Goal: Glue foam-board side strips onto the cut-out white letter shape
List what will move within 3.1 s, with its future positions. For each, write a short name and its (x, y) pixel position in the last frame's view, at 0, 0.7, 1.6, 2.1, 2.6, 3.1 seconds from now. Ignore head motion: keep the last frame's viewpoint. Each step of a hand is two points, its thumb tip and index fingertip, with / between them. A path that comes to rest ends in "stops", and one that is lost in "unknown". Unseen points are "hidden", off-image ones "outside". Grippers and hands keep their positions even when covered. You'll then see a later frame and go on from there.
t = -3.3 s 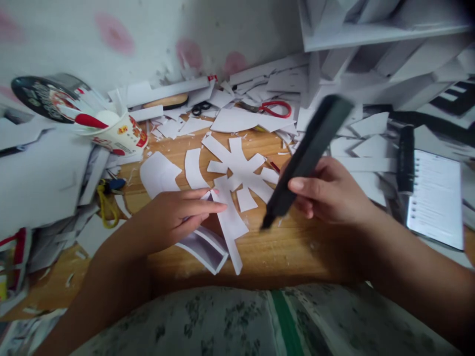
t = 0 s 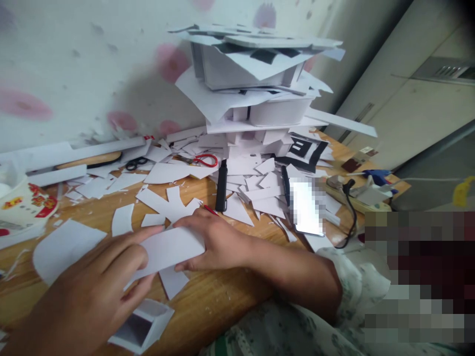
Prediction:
white foam-board side strip: (162, 251) (163, 266) (145, 281) (142, 275) (142, 271) (84, 244)
left hand: (146, 272)/(148, 272) (164, 271)/(164, 246) (161, 288)/(148, 268) (154, 283)/(150, 258) (152, 274)/(153, 253) (68, 261)/(87, 233)
right hand: (172, 282)/(168, 232) (176, 292)/(173, 240) (162, 324)/(164, 251) (159, 316)/(158, 246) (156, 311)/(160, 243) (237, 173)/(250, 149)

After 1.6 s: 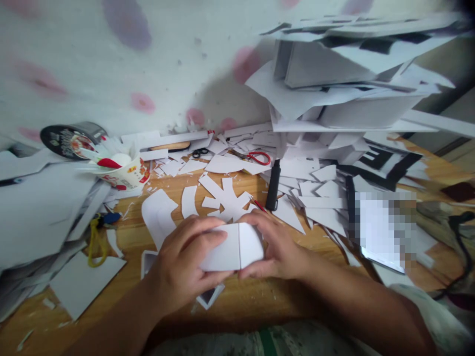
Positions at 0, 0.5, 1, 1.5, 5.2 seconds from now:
white foam-board side strip: (221, 248) (219, 243) (219, 240) (183, 206) hidden
left hand: (229, 259)/(224, 238) (223, 252)/(224, 231) (223, 245)/(226, 228) (176, 214)/(184, 198) unknown
right hand: (235, 289)/(236, 229) (234, 281)/(234, 223) (233, 276)/(234, 220) (299, 173)/(320, 149) unknown

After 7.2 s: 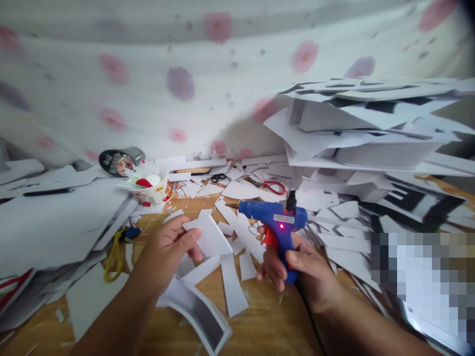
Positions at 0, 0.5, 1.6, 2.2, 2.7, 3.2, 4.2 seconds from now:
white foam-board side strip: (209, 236) (215, 251) (216, 252) (216, 251) (215, 249) (213, 247) (202, 237)
blue hot glue gun: (276, 222) (279, 247) (281, 252) (280, 255) stops
left hand: (201, 228)/(199, 231) (209, 237)/(207, 240) (212, 239)/(209, 240) (208, 236)/(206, 236) (207, 235)/(206, 236) (204, 233)/(203, 235) (195, 224)/(192, 222)
right hand: (285, 252)/(272, 252) (264, 276)/(261, 265) (262, 272)/(259, 268) (259, 272)/(258, 274) stops

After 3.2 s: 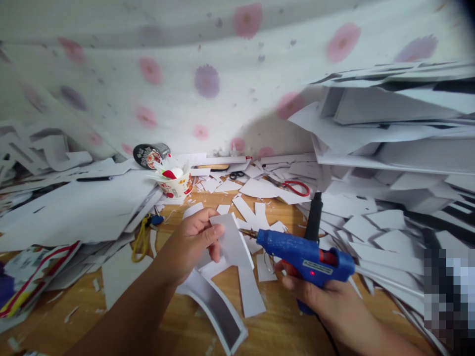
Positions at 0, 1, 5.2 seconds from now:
white foam-board side strip: (232, 240) (222, 228) (248, 268)
left hand: (224, 225)/(222, 228) (216, 214)/(212, 213) (241, 278)/(252, 263)

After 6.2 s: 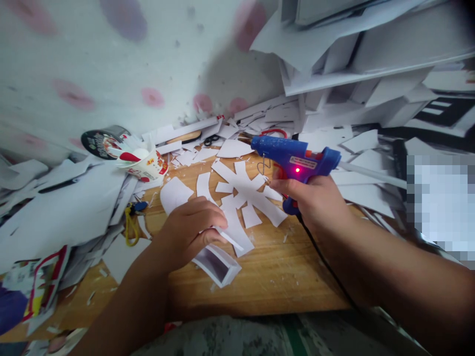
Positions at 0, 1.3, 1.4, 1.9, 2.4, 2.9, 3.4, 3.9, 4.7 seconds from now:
white foam-board side strip: (226, 236) (229, 245) (229, 247) (227, 249) (228, 248) (224, 236) stops
blue hot glue gun: (294, 159) (294, 161) (293, 162) (293, 163) (272, 177) (259, 188) (249, 200) (245, 199) (242, 202)
left hand: (223, 229)/(225, 233) (223, 235)/(232, 245) (224, 236)/(230, 246) (221, 238)/(232, 252) (230, 242)/(237, 249) (215, 215)/(221, 215) (223, 225)/(222, 219) (223, 228)/(225, 217) (218, 224)/(225, 216)
right hand: (268, 181)/(275, 182) (270, 185)/(274, 186) (269, 184)/(275, 187) (269, 188)/(274, 183) (255, 192)/(256, 191) (239, 227)/(254, 212) (227, 242)/(247, 227) (222, 237)/(243, 229) (222, 239)/(238, 229)

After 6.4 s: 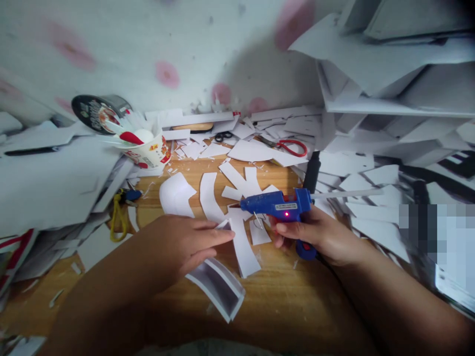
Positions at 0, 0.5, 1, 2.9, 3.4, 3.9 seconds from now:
blue hot glue gun: (281, 208) (281, 218) (282, 217) (284, 199) (292, 189) (297, 190)
right hand: (274, 227)/(275, 227) (273, 238)/(282, 241) (275, 237)/(282, 239) (287, 225)/(288, 223) (286, 215)/(285, 213) (289, 214)/(290, 212)

